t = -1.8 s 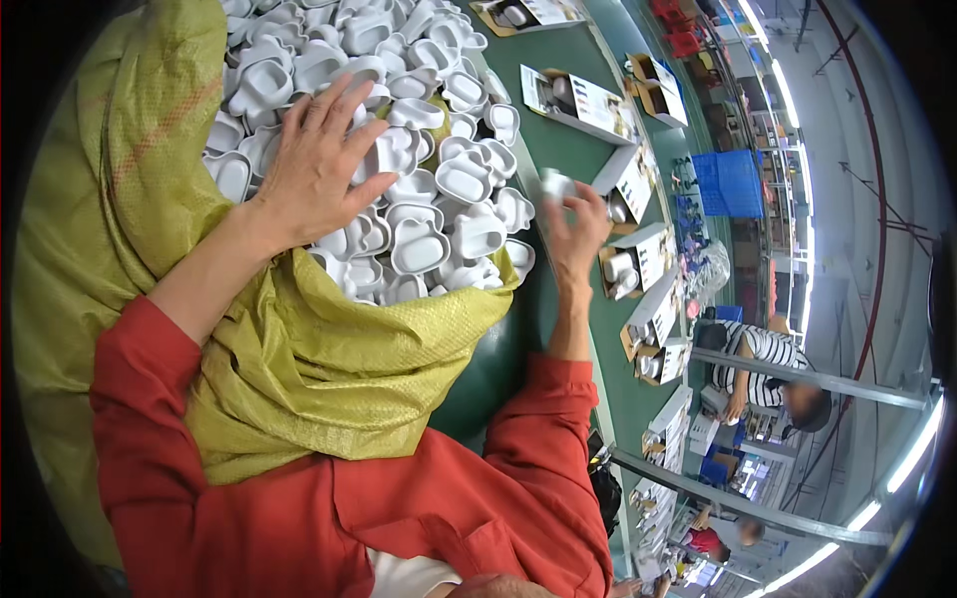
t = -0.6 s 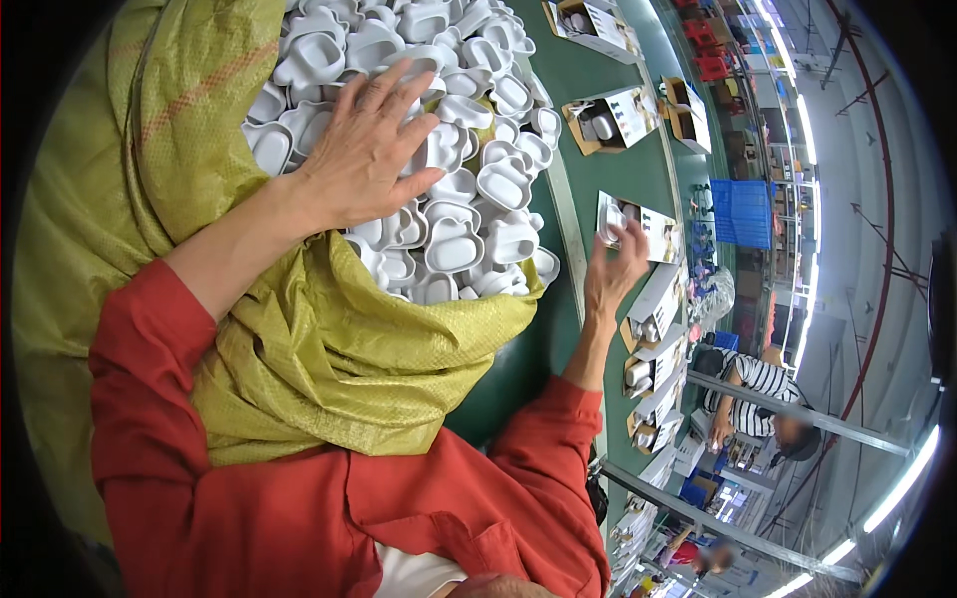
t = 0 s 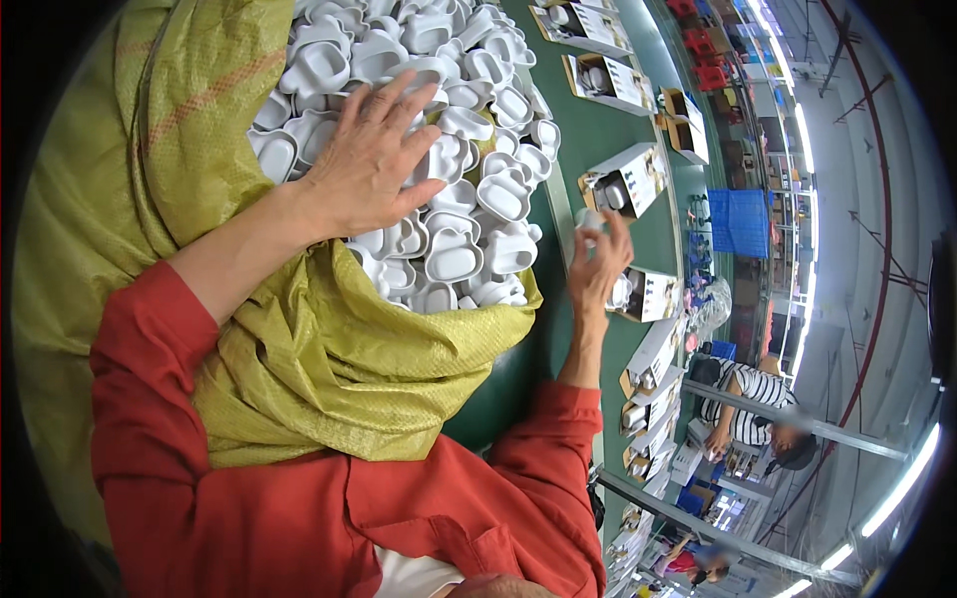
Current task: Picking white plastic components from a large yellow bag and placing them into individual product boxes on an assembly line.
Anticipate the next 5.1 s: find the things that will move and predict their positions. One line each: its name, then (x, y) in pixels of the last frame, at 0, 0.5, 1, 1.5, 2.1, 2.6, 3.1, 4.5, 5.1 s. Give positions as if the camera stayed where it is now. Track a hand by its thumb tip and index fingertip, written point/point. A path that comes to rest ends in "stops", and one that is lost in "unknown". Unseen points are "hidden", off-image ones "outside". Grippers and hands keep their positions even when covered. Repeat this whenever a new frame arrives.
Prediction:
white plastic component: (591, 224) (609, 247) hidden hidden hidden hidden hidden hidden hidden
white plastic component: hidden (550, 181) (614, 159) (624, 209) hidden hidden hidden hidden hidden
white plastic component: (546, 138) (546, 138) (546, 138) (563, 163) (608, 189) (617, 242) hidden hidden hidden
white plastic component: hidden hidden (533, 91) (533, 91) (533, 91) (575, 117) (616, 181) hidden hidden
white plastic component: hidden hidden (523, 154) (523, 154) (523, 154) (523, 154) (551, 188) hidden hidden
white plastic component: hidden hidden hidden hidden hidden hidden hidden (585, 111) (652, 293)
left hand: (433, 183)/(430, 130) (435, 185)/(430, 130) (440, 204)/(450, 154) (434, 202)/(449, 152) (437, 204)/(444, 153) (438, 203)/(451, 152) (433, 204)/(449, 154) (435, 170)/(435, 121) (423, 130)/(414, 85)
right hand: (579, 236)/(583, 235) (533, 181)/(541, 168) (612, 162)/(618, 169) (572, 179)/(571, 172) (612, 205)/(623, 209) (568, 139)/(578, 141) (538, 197)/(547, 174) (593, 135)/(601, 136) (538, 194)/(545, 188)

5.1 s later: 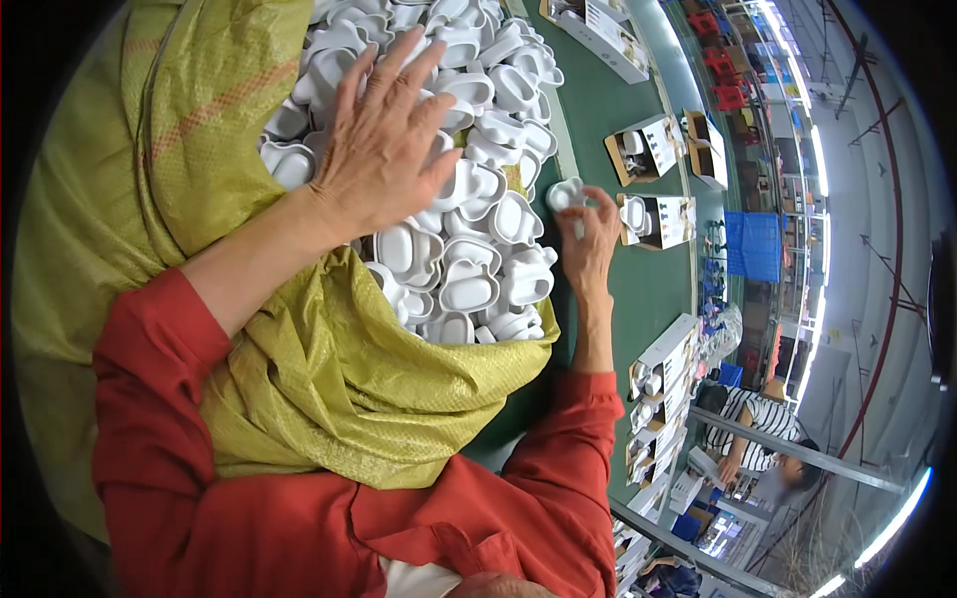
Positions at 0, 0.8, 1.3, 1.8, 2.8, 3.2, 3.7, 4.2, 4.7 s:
white plastic component: (567, 197) (678, 289) (678, 289) hidden hidden hidden hidden hidden hidden
white plastic component: hidden (571, 165) (595, 139) (600, 140) (621, 255) hidden hidden hidden hidden
white plastic component: hidden hidden hidden hidden (555, 121) (635, 160) (647, 213) (646, 270) (661, 298)
left hand: (449, 151)/(444, 103) (430, 125)/(417, 51) (446, 172)/(457, 129) (454, 165)/(450, 118) (451, 168)/(447, 124) (449, 164)/(438, 126) (450, 164)/(447, 121) (443, 160)/(445, 120) (434, 154)/(443, 114)
right hand: (560, 219)/(568, 214) (545, 173)/(545, 162) (582, 149)/(588, 148) (597, 145)/(610, 141) (535, 122)/(545, 116) (631, 165)/(636, 172) (642, 219)/(654, 219) (638, 284)/(655, 271) (655, 311)/(660, 316)

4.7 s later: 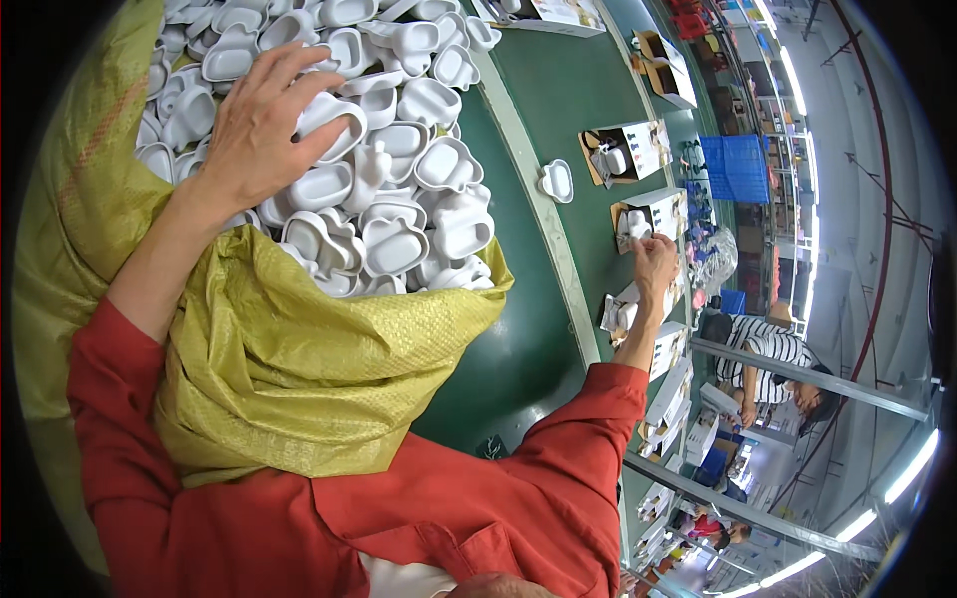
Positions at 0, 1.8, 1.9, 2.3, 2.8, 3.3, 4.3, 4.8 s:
white plastic component: hidden (485, 56) (485, 56) (484, 60) (553, 44) (552, 103) (609, 162) hidden
white plastic component: hidden hidden hidden hidden (535, 57) (537, 115) (592, 134) (617, 144)
right hand: (633, 241)/(639, 245) (610, 171)/(618, 172) (603, 160)/(610, 159) (480, 74)/(488, 65) (544, 50)/(556, 53) (560, 117)/(559, 110) (598, 174)/(608, 175) (618, 158)/(622, 160)

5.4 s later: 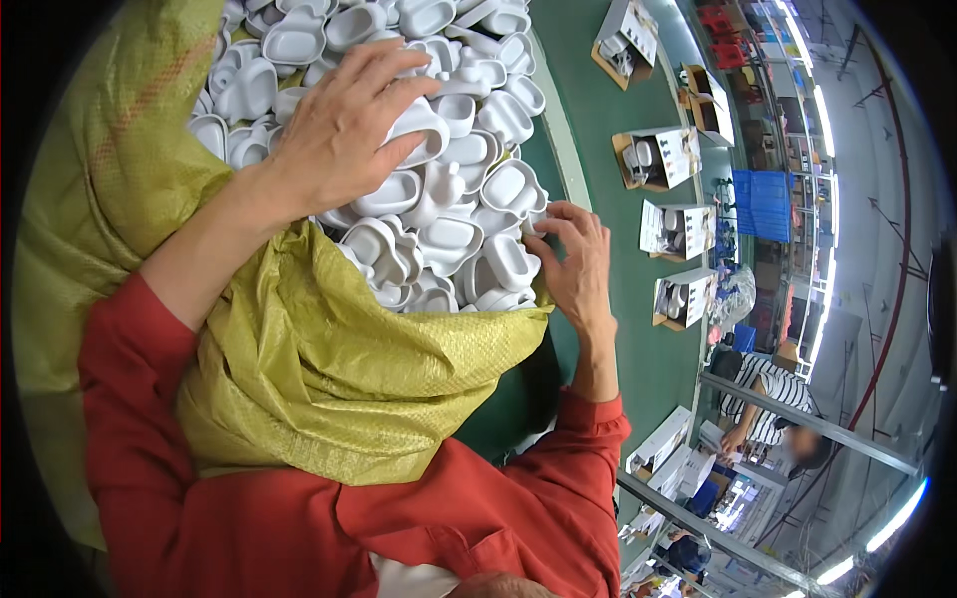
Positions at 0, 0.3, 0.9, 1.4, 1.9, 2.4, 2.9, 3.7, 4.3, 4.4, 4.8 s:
large yellow woven bag: (277, 336) (277, 336) (277, 336) (277, 336) (277, 336) (277, 336) (138, 263) (177, 368) (196, 328) (201, 337) (200, 402)
white plastic component: (535, 224) (641, 186) hidden hidden hidden hidden hidden hidden hidden hidden hidden
white plastic component: (510, 187) (510, 187) (529, 192) (661, 187) hidden hidden hidden hidden hidden hidden hidden
white plastic component: hidden hidden hidden hidden hidden hidden hidden hidden (590, 261) (613, 267) (686, 257)
left hand: (401, 131)/(424, 85) (399, 132)/(421, 85) (435, 146)/(451, 94) (406, 132)/(427, 82) (419, 141)/(429, 83) unknown
right hand: (534, 242)/(544, 226) (636, 201)/(643, 200) (526, 228)/(533, 215) (656, 198)/(663, 197) (620, 151)/(634, 143) (430, 31)/(451, 3) (413, 20)/outside (474, 76)/(493, 76) (522, 217)/(532, 208) (545, 217)/(554, 213) (662, 237)/(669, 240)

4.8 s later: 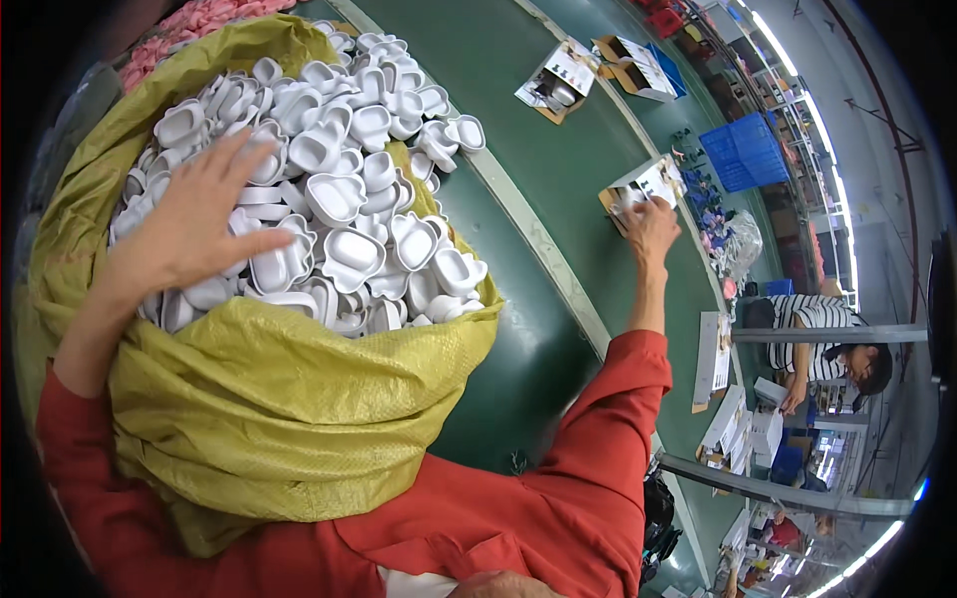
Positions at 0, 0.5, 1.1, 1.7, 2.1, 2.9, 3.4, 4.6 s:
white plastic component: (634, 206) (643, 241) hidden hidden hidden hidden hidden hidden
white plastic component: (467, 133) (468, 127) (630, 184) hidden hidden hidden hidden hidden
white plastic component: hidden hidden hidden hidden hidden hidden (561, 220) (554, 175)
left hand: (260, 237)/(259, 143) (319, 303)/(337, 218) (312, 240)/(319, 190) (318, 226)/(327, 190) (324, 211)/(334, 181) (315, 221)/(328, 189) (314, 275)/(344, 231) (412, 373)/(401, 341)
right hand: (630, 208)/(640, 209) (476, 157)/(485, 146) (634, 184)/(642, 184) (400, 74)/(421, 54) (381, 74)/(397, 56) (458, 157)/(475, 148) (576, 227)/(581, 219) (569, 199)/(575, 200)

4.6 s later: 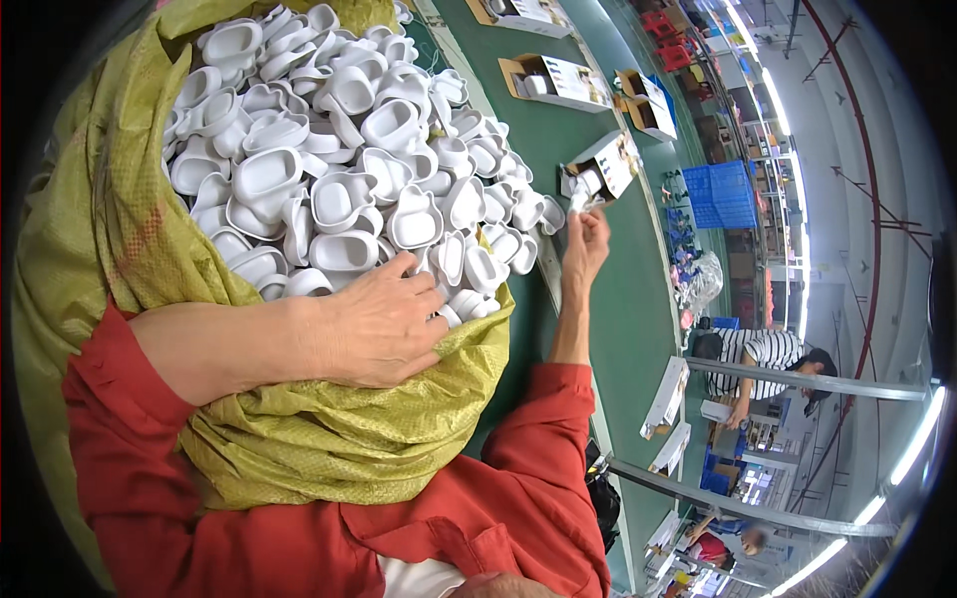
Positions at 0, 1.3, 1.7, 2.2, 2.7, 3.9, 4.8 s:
white plastic component: (579, 197) (615, 297) (615, 297) hidden hidden hidden hidden
white plastic component: (549, 214) (586, 201) (595, 231) (595, 231) (595, 231) hidden hidden
white plastic component: hidden (526, 212) (531, 223) (581, 165) (597, 206) hidden hidden
white plastic component: hidden hidden hidden (531, 154) (547, 184) (609, 242) hidden
white plastic component: hidden hidden hidden (509, 171) (509, 171) (524, 175) (544, 123)
left hand: (427, 359)/(419, 326) (421, 267)/(430, 207) (420, 262)/(427, 206) (421, 267)/(430, 208) (416, 265)/(429, 204) (413, 268)/(428, 210) (397, 213)/(418, 179)
right hand: (572, 215)/(576, 216) (595, 192)/(603, 195) (527, 226)/(537, 217) (578, 181)/(587, 180) (545, 201)/(553, 195) (520, 187)/(528, 186) (571, 130)/(581, 131)

